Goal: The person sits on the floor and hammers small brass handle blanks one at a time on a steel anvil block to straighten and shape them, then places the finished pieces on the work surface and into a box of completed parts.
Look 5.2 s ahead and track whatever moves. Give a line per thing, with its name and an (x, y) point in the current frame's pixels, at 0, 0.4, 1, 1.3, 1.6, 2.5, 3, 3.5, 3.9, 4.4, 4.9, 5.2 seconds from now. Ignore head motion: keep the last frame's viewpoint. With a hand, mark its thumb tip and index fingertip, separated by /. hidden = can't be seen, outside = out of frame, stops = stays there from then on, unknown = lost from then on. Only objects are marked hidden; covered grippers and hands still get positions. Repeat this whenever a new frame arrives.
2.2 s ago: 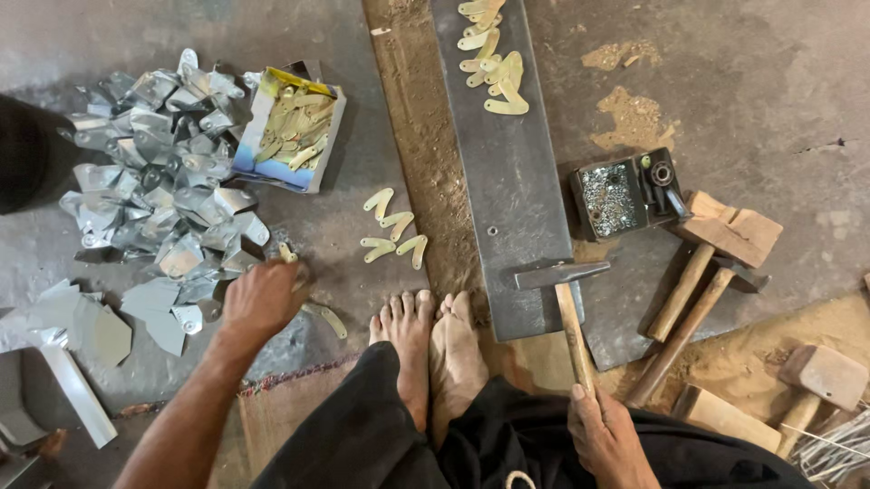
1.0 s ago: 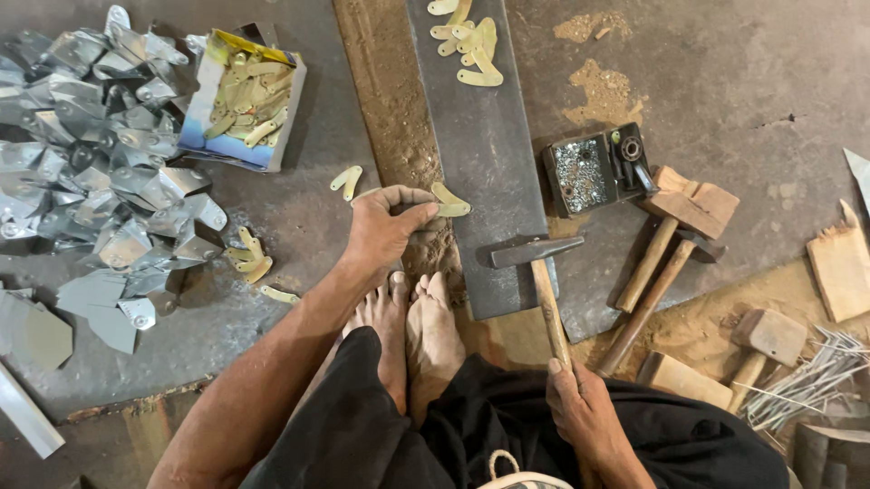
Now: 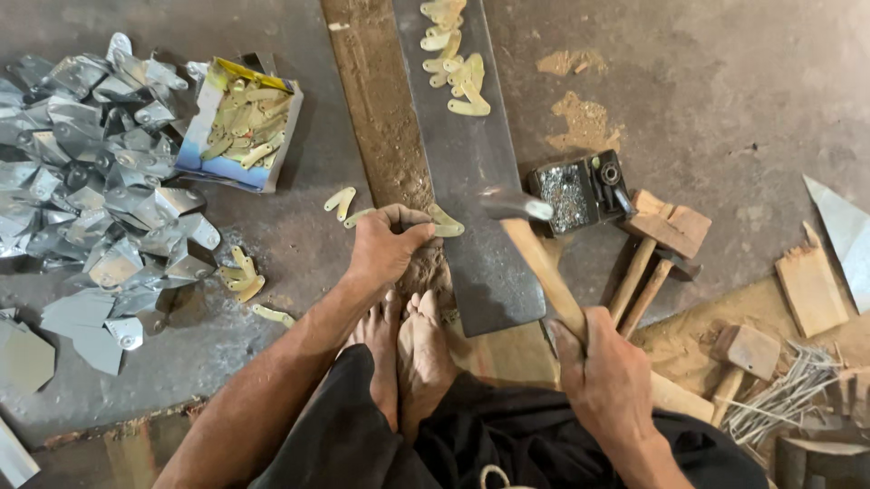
steel hammer with wooden handle: (538, 258) (551, 292) (518, 326) (518, 327) (519, 331) (589, 328) (557, 329) (517, 344) (508, 348) stops
V-shaped brass piece: (444, 224) (418, 265) (241, 349) stops
V-shaped brass piece: (340, 202) (340, 202) (341, 215) (334, 230) (386, 234) (432, 246) (433, 248) (240, 322) stops
V-shaped brass piece: (375, 268) (375, 268) (375, 268) (375, 268) (375, 268) (375, 268) (375, 268) (375, 268) (375, 268) (373, 286) (383, 267) (380, 245)
left hand: (429, 228)/(427, 227) (395, 270)/(396, 267) (341, 232)/(323, 216) (342, 233)/(319, 225) (382, 249)/(374, 238) (416, 247)/(414, 244) (420, 246)/(417, 244) (276, 298)/(262, 287) (361, 292)/(343, 277) (356, 296)/(365, 276) (372, 274)/(367, 273) (364, 266)/(361, 254)
right hand: (553, 326)/(573, 324) (559, 377)/(550, 368) (531, 402)/(528, 419) (529, 402)/(528, 421) (528, 405)/(530, 427) (579, 405)/(599, 403) (536, 361)/(559, 357) (526, 424)/(521, 440) (521, 429)/(520, 447) (516, 433)/(515, 451) (510, 432)/(505, 443) (510, 432)/(507, 446)

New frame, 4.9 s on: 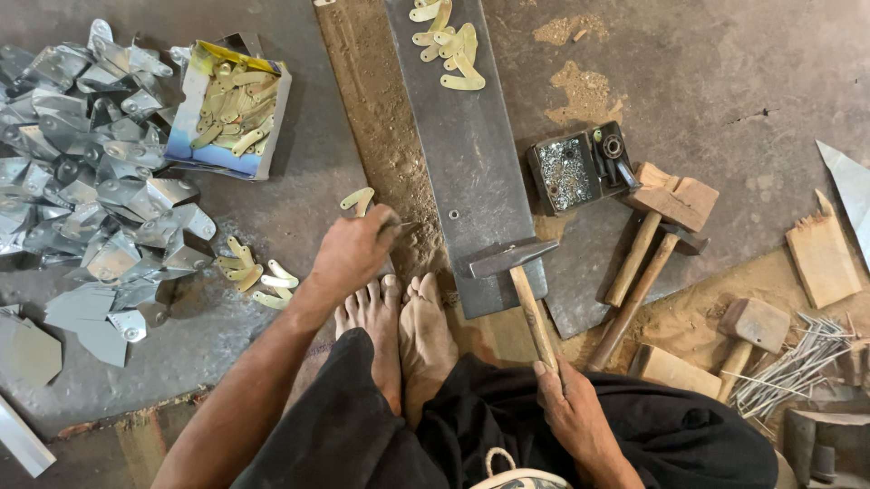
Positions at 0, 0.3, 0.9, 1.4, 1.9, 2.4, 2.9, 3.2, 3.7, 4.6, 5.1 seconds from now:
steel hammer with wooden handle: (526, 296) (526, 294) (554, 272) (512, 250) (546, 247) (529, 294) (531, 294) (532, 295) (529, 293) (579, 262) (520, 249)
V-shaped brass piece: (404, 225) (402, 201) (441, 205) (442, 205) (425, 219) hidden hidden hidden hidden hidden hidden
V-shaped brass piece: (357, 201) (357, 201) (357, 201) (357, 201) (357, 201) (357, 201) (362, 210) (393, 220) (420, 187) (445, 200) (445, 197)
left hand: (400, 226)/(394, 226) (396, 214)/(392, 202) (426, 213)/(423, 208) (431, 211)/(425, 209) (405, 228)/(402, 218) (334, 218)/(324, 196) (374, 207)/(348, 197) (380, 223)/(381, 220) (406, 194)/(406, 183) (430, 201)/(425, 197) (434, 200)/(426, 199)
right hand: (537, 367)/(532, 379) (537, 367)/(534, 381) (575, 350)/(579, 348) (547, 321)/(566, 308) (561, 324)/(561, 316) (540, 367)/(538, 382) (540, 365)/(536, 382) (543, 367)/(542, 387) (539, 366)/(536, 382) (589, 347)/(594, 342) (557, 319)/(571, 316)

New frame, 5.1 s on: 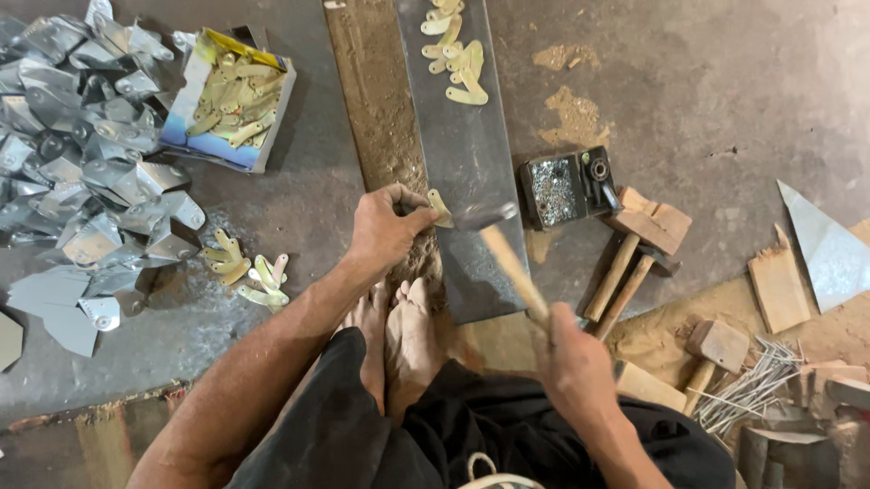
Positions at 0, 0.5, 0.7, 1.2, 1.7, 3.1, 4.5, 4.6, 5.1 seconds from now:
steel hammer with wooden handle: (510, 265) (518, 249) (521, 276) (502, 292) (511, 292) (512, 293) (490, 269) (510, 257) (532, 287)
V-shaped brass piece: (439, 209) (442, 215) (374, 255) hidden hidden hidden hidden hidden hidden
V-shaped brass piece: (469, 92) (469, 92) (469, 92) (469, 92) (483, 99) (418, 150) (433, 212) (436, 213) (380, 174)
left hand: (433, 212)/(425, 210) (432, 215)/(425, 214) (361, 260)/(358, 259) (364, 172)/(348, 162) (494, 99)/(503, 77) (407, 154)/(413, 134) (424, 217)/(416, 215) (423, 215)/(417, 213) (357, 186)/(360, 181)
right hand: (540, 333)/(553, 331) (538, 329)/(539, 323) (533, 350)/(528, 344) (531, 361)/(520, 345) (540, 349)/(529, 343) (524, 337)/(537, 320) (516, 337)/(533, 329) (528, 333)/(544, 331) (539, 360)/(534, 363)

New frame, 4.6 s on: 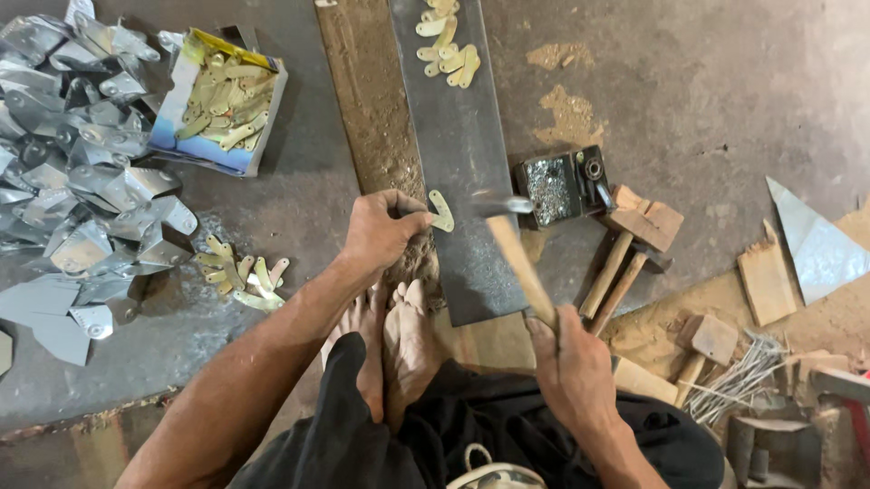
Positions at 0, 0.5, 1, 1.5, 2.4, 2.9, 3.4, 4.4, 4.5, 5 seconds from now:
steel hammer with wooden handle: (515, 255) (535, 283) (530, 293) (535, 301) (558, 288) (510, 260) (542, 276) (526, 296) (528, 299) (525, 307)
V-shaped brass piece: (440, 213) (384, 177) hidden hidden (325, 197) stops
V-shaped brass piece: (464, 67) (464, 67) (464, 67) (475, 100) (441, 215) (443, 213) (422, 192) hidden hidden (345, 173)
V-shaped brass piece: hidden hidden hidden (466, 67) (466, 67) (466, 67) (466, 67) (474, 72) (484, 95) (427, 206)
left hand: (429, 216)/(422, 214) (364, 188)/(366, 184) (451, 59)/(436, 44) (480, 92)/(469, 92) (429, 213)/(422, 213) (431, 212)/(423, 212) (406, 197)/(402, 196) (488, 77)/(467, 52) (483, 94)/(471, 90) (421, 205)/(416, 205)
right hand: (535, 329)/(549, 327) (544, 354)/(539, 356) (539, 358)/(540, 344) (547, 362)/(545, 356) (566, 360)/(568, 360) (532, 333)/(541, 330) (545, 351)/(536, 347) (539, 363)/(531, 380) (540, 363)/(535, 385) (533, 370)/(531, 394)

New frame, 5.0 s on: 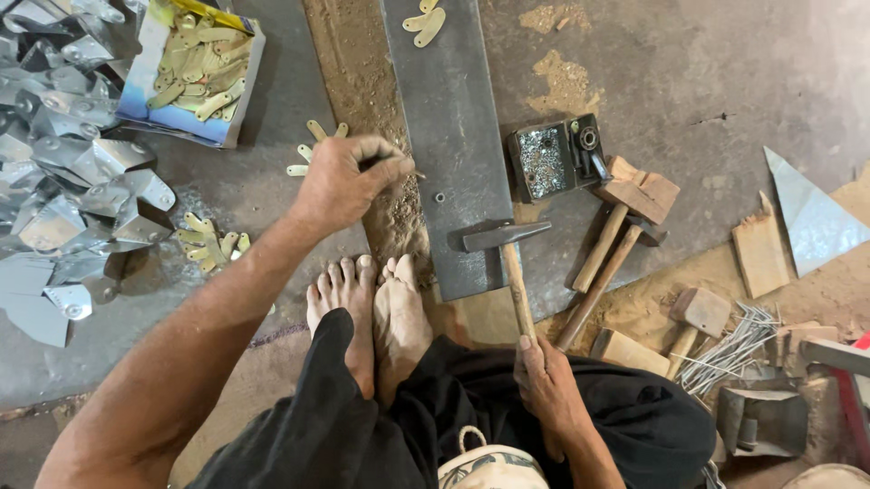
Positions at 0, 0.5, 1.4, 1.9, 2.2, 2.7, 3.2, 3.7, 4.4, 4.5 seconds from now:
steel hammer with wooden handle: (515, 276) (535, 265) (572, 269) (518, 272) (515, 271) (517, 275) (521, 281) (601, 223) (488, 242) (495, 236)
V-shaped brass piece: (412, 171) (431, 183) (431, 185) (335, 147) (332, 146) (325, 144) stops
V-shaped brass piece: (424, 26) (424, 26) (424, 26) (424, 26) (424, 26) (443, 103) (429, 188) (431, 184) stops
left hand: (404, 167)/(400, 168) (409, 190)/(411, 187) (413, 190)/(412, 188) (326, 131)/(321, 120) (426, 21)/(402, 9) (445, 95)/(431, 92) (420, 184)/(413, 178) stops
right hand: (523, 339)/(521, 363) (545, 340)/(546, 347) (531, 309)/(540, 303) (524, 335)/(518, 353) (524, 333)/(514, 352) (529, 338)/(524, 362) (531, 344)/(530, 366) (595, 319)/(600, 328) (518, 312)/(531, 307) (521, 310)/(531, 308)

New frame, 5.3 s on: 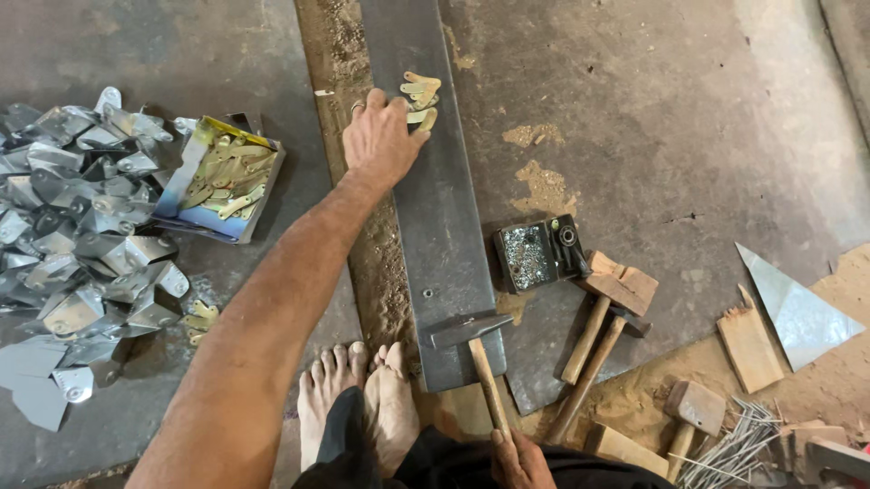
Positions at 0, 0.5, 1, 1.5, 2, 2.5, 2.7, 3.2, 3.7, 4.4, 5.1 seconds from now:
steel hammer with wooden handle: (484, 368) (486, 375) (493, 377) (678, 408) (528, 377) (495, 379) (492, 375) (493, 376) (491, 382) (651, 359) (500, 336)
V-shaped brass piece: (423, 120) (426, 204) (421, 283) (425, 282) (424, 282) (313, 262) (314, 271) stops
V-shaped brass piece: (423, 96) (423, 96) (423, 96) (423, 96) (423, 96) (423, 96) (423, 96) (419, 95) (416, 238) (420, 292) (417, 291)
left hand: (430, 129)/(400, 118) (420, 213)/(416, 212) (400, 293)/(398, 289) (399, 295)/(398, 290) (403, 294)/(400, 291) (317, 232)/(316, 226) (373, 122)/(371, 111) (417, 113)/(397, 89) (399, 247)/(398, 243) (405, 290)/(405, 287) (399, 287)/(399, 288)
right hand: (492, 422)/(487, 437) (496, 440)/(497, 466) (511, 451)/(514, 461) (583, 470)/(559, 476) (507, 424)/(518, 413) (501, 446)/(494, 459) (490, 433)/(482, 443) (500, 435)/(492, 444) (503, 453)/(505, 481) (609, 458)/(596, 473) (510, 412)/(513, 407)

